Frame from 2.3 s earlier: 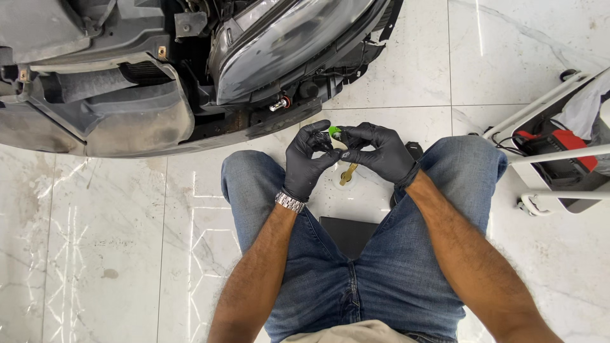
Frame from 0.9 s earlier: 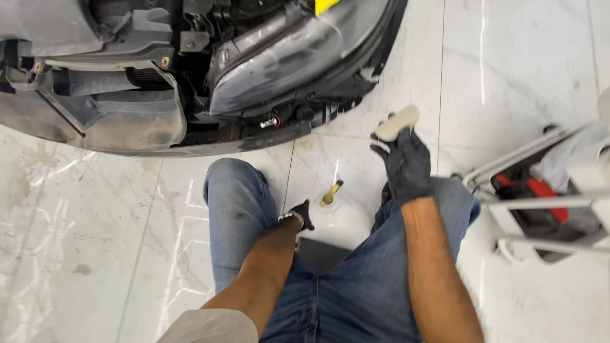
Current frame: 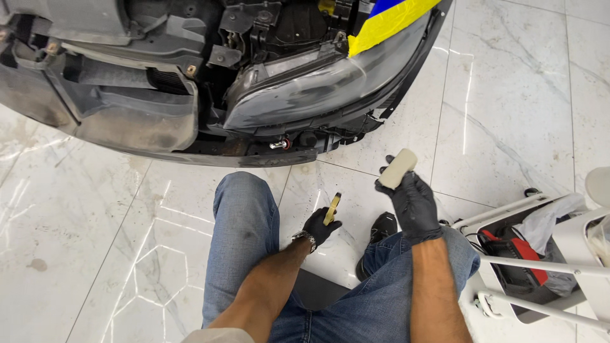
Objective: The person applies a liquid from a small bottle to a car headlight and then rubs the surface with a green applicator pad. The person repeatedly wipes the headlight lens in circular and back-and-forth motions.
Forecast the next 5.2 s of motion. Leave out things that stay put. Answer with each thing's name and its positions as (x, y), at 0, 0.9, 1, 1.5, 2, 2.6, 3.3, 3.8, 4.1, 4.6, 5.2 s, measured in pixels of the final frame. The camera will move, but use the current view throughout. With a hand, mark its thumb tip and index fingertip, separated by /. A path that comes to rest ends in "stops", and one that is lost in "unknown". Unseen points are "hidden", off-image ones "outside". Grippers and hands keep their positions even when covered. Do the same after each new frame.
green sanding block wrapped in beige sandpaper: (397, 169) (385, 158) (382, 160) (374, 166) (370, 163) (376, 162) (381, 157) (377, 152) (378, 145) (460, 148) (449, 141)
white spray bottle with gold trigger head: (324, 225) (304, 214) (306, 213) (303, 208) (304, 214) (305, 211) (283, 196) (278, 202) (275, 203) (381, 156) (363, 166)
left hand: (343, 226)/(337, 212) (352, 207)/(356, 184) (354, 203)/(357, 182) (354, 187)/(342, 187) (354, 188)/(350, 181) (351, 187)/(348, 182) (290, 141)/(276, 142) (279, 146)/(273, 149) (272, 143)/(270, 155) (432, 91)/(416, 82) (407, 107)/(391, 100)
right hand: (408, 168)/(396, 163) (392, 154)/(385, 150) (389, 154)/(381, 152) (382, 160)/(375, 158) (370, 165)/(373, 150) (382, 157)/(370, 160) (391, 158)/(386, 154) (386, 154)/(383, 150) (384, 145)/(383, 142) (466, 147)/(465, 153) (453, 142)/(454, 147)

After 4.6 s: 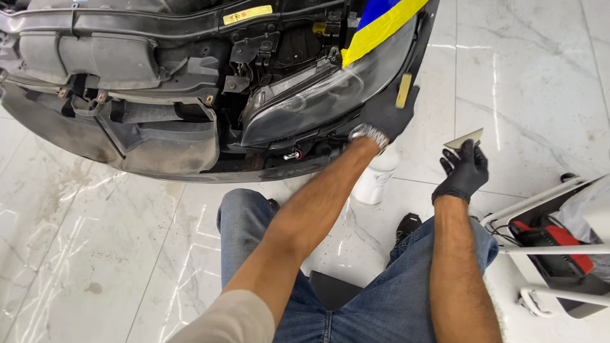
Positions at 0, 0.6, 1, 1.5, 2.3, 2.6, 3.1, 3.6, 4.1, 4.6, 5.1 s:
green sanding block wrapped in beige sandpaper: (464, 141) (450, 135) (443, 134) (431, 132) (418, 131) (407, 133) (404, 135) (397, 133) (385, 109) (372, 90) (341, 98)
white spray bottle with gold trigger head: (381, 157) (363, 168) (327, 197) (319, 204) (336, 212) (336, 224) (340, 230) (336, 238) (342, 230) stops
left hand: (421, 91)/(407, 86) (399, 109)/(385, 105) (339, 136)/(330, 144) (317, 153)/(308, 156) (348, 206)/(335, 188) (349, 224)/(339, 203) (356, 231)/(345, 216) (338, 244)/(338, 224) (336, 179)/(334, 170) (313, 176)/(315, 167) (309, 172)/(311, 162)
right hand: (469, 140)/(470, 146) (454, 136)/(456, 141) (444, 135)/(451, 135) (433, 134)/(442, 130) (422, 133)/(436, 127) (410, 135)/(419, 127) (408, 137)/(415, 127) (399, 137)/(407, 127) (377, 115)/(401, 103) (364, 97)/(379, 92) (333, 103)/(347, 103)

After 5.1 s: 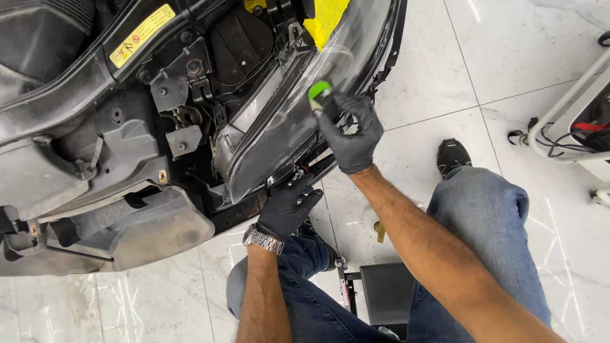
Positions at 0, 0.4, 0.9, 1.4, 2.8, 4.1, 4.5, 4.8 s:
green sanding block wrapped in beige sandpaper: (322, 99) (356, 73) (365, 63) (363, 66) (383, 44) (375, 21) (365, 11) (377, 10)
left hand: (319, 195)/(314, 178) (323, 193)/(318, 178) (328, 189)/(322, 175) (326, 188)/(323, 170) (344, 181)/(341, 164) (350, 179)/(343, 160) stops
right hand: (315, 109)/(333, 102) (349, 82)/(364, 83) (361, 68)/(374, 67) (357, 71)/(374, 71) (380, 46)/(393, 42) (371, 29)/(385, 18) (379, 21)/(392, 4) (376, 26)/(388, 13)

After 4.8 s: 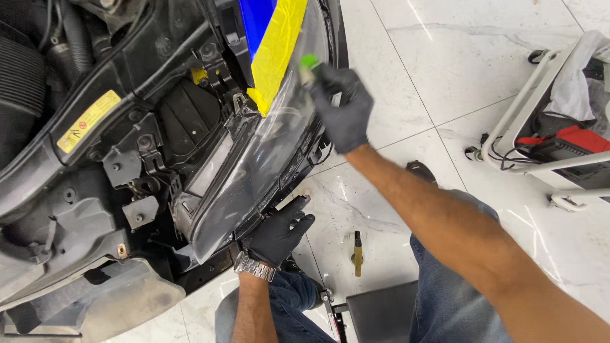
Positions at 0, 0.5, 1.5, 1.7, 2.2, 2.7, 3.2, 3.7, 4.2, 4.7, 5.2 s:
green sanding block wrapped in beige sandpaper: (310, 71) (322, 58) (329, 46) (327, 42) (327, 30) (320, 25) (316, 31) (321, 24) (319, 6) outside outside
right hand: (311, 84)/(319, 74) (324, 69)/(328, 63) (331, 49)/(339, 40) (329, 46)/(337, 35) (329, 34)/(335, 24) (323, 31)/(330, 15) (320, 37)/(325, 28) (324, 26)/(329, 13) (320, 12)/outside (324, 4)/outside (323, 5)/outside

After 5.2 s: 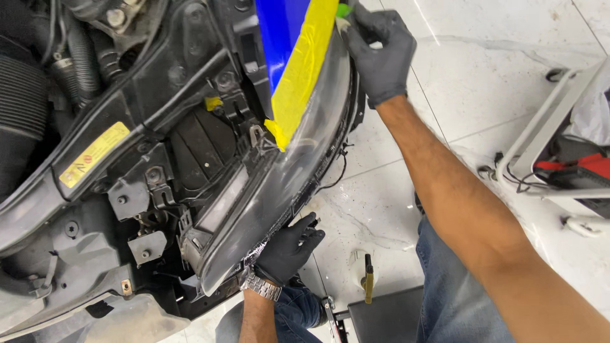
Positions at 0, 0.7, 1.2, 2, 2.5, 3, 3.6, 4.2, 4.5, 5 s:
green sanding block wrapped in beige sandpaper: (344, 19) (339, 51) (336, 51) (338, 58) (334, 67) (339, 75) (349, 67) (336, 84) (315, 118) (305, 147)
right hand: (346, 27)/(353, 6) (340, 60)/(350, 47) (335, 63)/(352, 45) (343, 67)/(348, 58) (336, 77)/(346, 68) (343, 85)/(350, 73) (345, 76)/(360, 68) (331, 95)/(348, 88) (307, 132)/(331, 123) (302, 161)/(316, 143)

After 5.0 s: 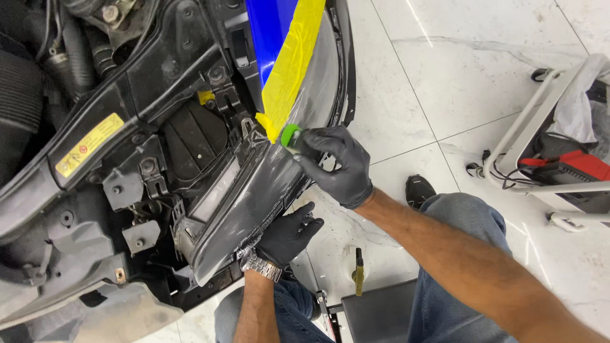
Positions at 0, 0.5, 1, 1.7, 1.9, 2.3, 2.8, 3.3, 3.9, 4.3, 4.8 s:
green sanding block wrapped in beige sandpaper: (295, 140) (295, 132) (325, 117) (307, 132) (321, 127) (330, 121) (304, 123) (327, 88) (321, 53) (337, 55) (322, 57)
right hand: (291, 154)/(305, 136) (294, 146)/(306, 133) (320, 121)/(336, 118) (299, 138)/(320, 129) (315, 132)/(332, 128) (325, 123)/(340, 122) (300, 135)/(313, 129) (320, 94)/(335, 92) (326, 57)/(335, 56) (337, 63)/(346, 53) (321, 63)/(332, 66)

